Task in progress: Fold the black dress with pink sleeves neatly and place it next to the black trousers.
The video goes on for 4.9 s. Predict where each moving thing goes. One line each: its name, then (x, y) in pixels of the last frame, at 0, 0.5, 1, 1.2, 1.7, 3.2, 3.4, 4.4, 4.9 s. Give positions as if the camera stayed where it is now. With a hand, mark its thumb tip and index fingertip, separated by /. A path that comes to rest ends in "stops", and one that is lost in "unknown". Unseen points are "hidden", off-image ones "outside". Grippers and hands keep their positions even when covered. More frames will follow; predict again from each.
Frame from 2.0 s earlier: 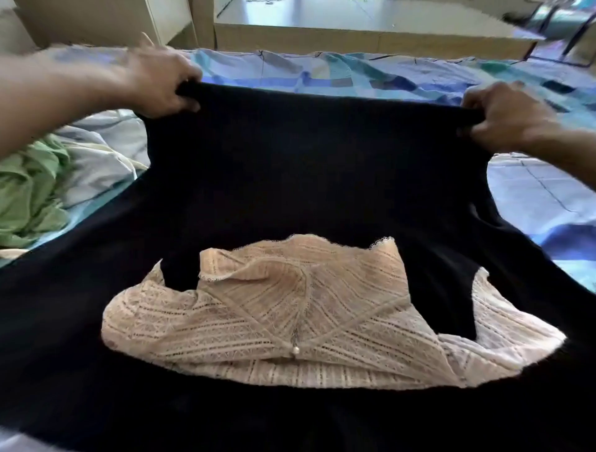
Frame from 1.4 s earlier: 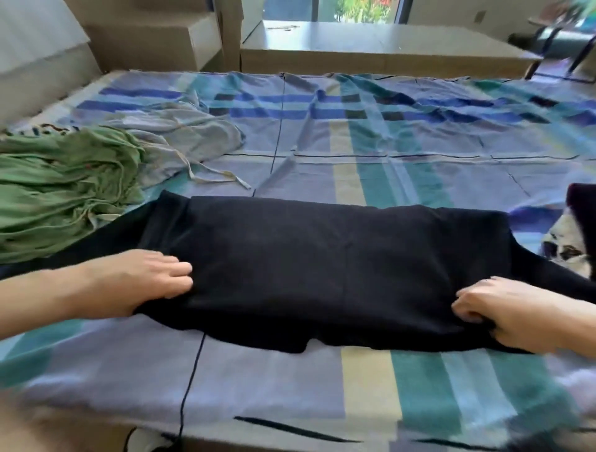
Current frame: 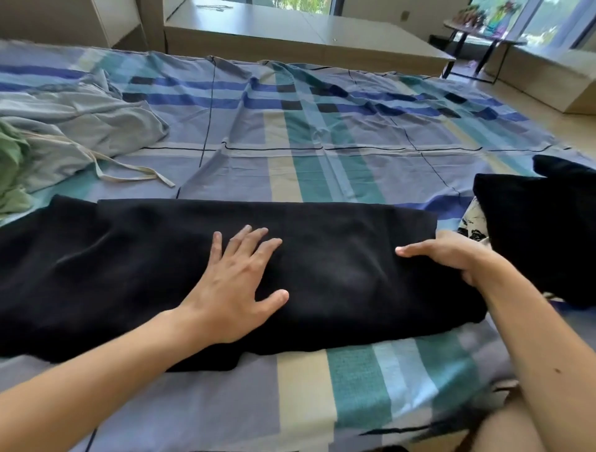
black dress with pink lace sleeves: (256, 280) (221, 276) (184, 279) (193, 278) (141, 267) (277, 277) (277, 274) (189, 270) (183, 266)
left hand: (289, 290)/(280, 235) (322, 188)/(326, 206) (265, 207)/(273, 222) (257, 224)/(263, 212) outside/(19, 176) (256, 254)/(240, 227) (249, 249)/(241, 220) (186, 239)/(176, 205) (174, 220)/(143, 231)
right hand: (393, 255)/(402, 251) (307, 228)/(297, 206) (284, 219)/(254, 208) (288, 210)/(267, 198) (211, 265)/(197, 232) (341, 255)/(342, 235) (311, 242)/(328, 216) (193, 233)/(198, 205) (191, 247)/(233, 209)

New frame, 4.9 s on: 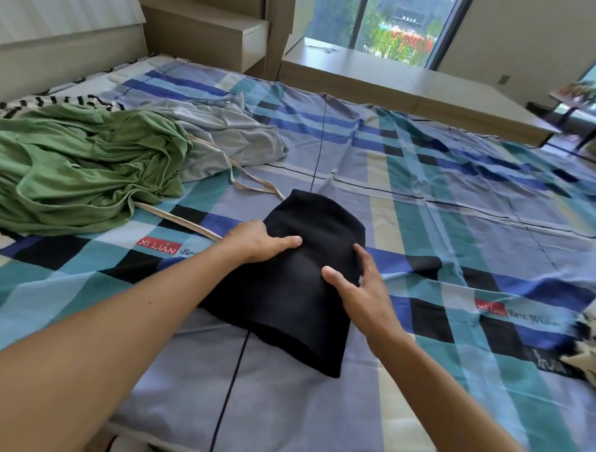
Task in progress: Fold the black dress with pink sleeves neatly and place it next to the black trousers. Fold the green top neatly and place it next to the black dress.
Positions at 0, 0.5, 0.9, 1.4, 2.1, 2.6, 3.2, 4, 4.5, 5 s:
black dress with pink lace sleeves: (298, 280) (362, 320) (376, 327) outside outside outside outside outside hidden hidden
left hand: (300, 237)/(264, 237) (354, 275)/(314, 277) (378, 296)/(352, 288) (595, 263)/(579, 241) outside outside outside (589, 222)/(574, 200) (300, 218)/(295, 203) (146, 226)/(127, 207)
right hand: (321, 267)/(352, 241) (390, 297)/(412, 250) (411, 335)/(429, 273) outside outside outside outside outside (324, 226)/(326, 198) (265, 229)/(263, 205)

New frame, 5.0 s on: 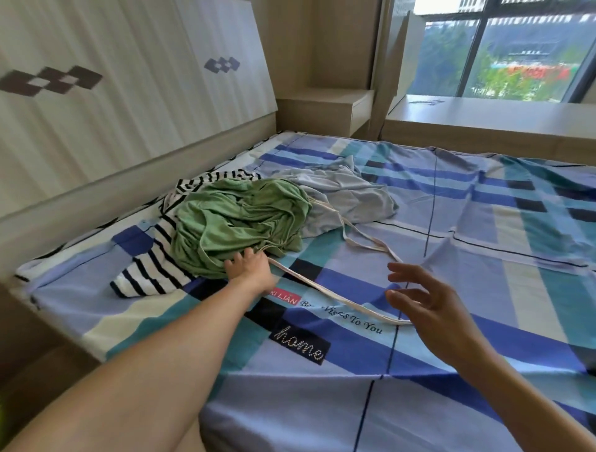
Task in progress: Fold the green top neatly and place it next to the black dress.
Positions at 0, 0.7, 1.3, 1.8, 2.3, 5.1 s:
green top: (240, 222) (332, 316) (450, 376) (453, 377) (471, 279) outside
left hand: (273, 276)/(260, 259) (528, 410)/(552, 414) (387, 318)/(378, 261) (365, 277)/(360, 272) (488, 83)/(502, 65) outside
right hand: (386, 295)/(384, 270) (485, 325)/(439, 323) outside outside outside outside

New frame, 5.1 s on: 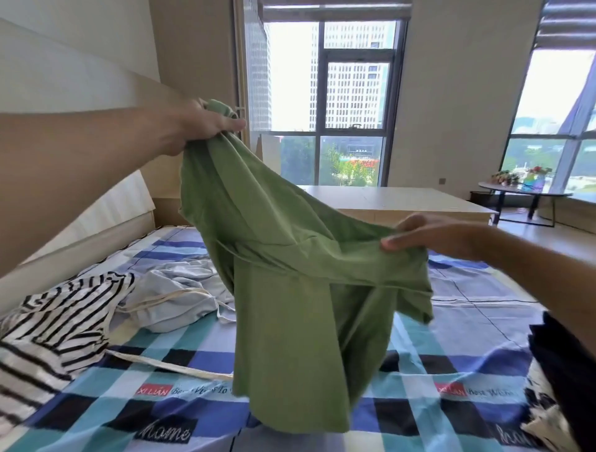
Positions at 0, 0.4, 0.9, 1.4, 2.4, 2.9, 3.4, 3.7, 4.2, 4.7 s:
green top: (303, 280) (331, 290) (323, 412) (322, 422) (368, 384) (345, 329) (366, 247) (368, 270) (311, 281) (327, 260)
left hand: (256, 123)/(227, 127) (272, 148)/(265, 154) (296, 373)/(299, 353) (324, 417)/(328, 380) (294, 451)/(255, 413) unknown
right hand: (378, 248)/(383, 250) (392, 207)/(389, 224) (382, 390)/(383, 390) (387, 398)/(393, 396) (472, 283)/(471, 285) (465, 205)/(469, 210) (481, 73)/(490, 80) (481, 152)/(489, 151) (317, 169)/(322, 192) (317, 118)/(326, 133)

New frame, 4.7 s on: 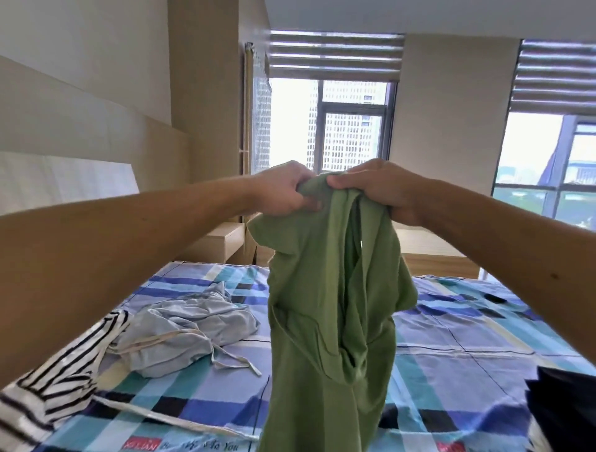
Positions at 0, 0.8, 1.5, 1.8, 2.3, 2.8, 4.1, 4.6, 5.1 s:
green top: (331, 312) (325, 293) (345, 319) (343, 313) (350, 341) (321, 329) (342, 350) (335, 416) (332, 404)
left hand: (323, 205)/(321, 203) (232, 155)/(235, 171) (270, 164)/(271, 176) (241, 147)/(246, 153) (291, 183)/(284, 190) (336, 201)/(351, 184) (302, 343)/(309, 341) (299, 390)/(312, 385) (335, 433)/(332, 403)
right hand: (325, 185)/(332, 197) (427, 184)/(436, 190) (434, 156)/(428, 185) (490, 213)/(462, 215) (400, 199)/(395, 202) (354, 154)/(343, 150) (371, 366)/(359, 341) (363, 399)/(348, 368) (338, 416)/(340, 395)

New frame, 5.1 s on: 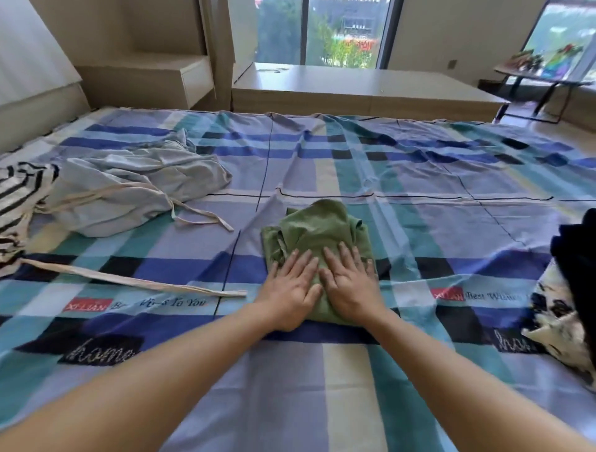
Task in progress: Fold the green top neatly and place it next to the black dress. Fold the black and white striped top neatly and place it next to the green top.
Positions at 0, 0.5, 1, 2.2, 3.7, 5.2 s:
green top: (317, 256) (322, 255) (354, 324) (438, 329) outside hidden
left hand: (319, 283)/(316, 255) (300, 296)/(308, 294) (413, 381)/(423, 391) (413, 318)/(390, 303) outside (132, 241)/(122, 229)
right hand: (322, 268)/(326, 246) (346, 311)/(326, 290) (442, 323)/(445, 315) (482, 324)/(497, 259) outside (126, 274)/(145, 249)

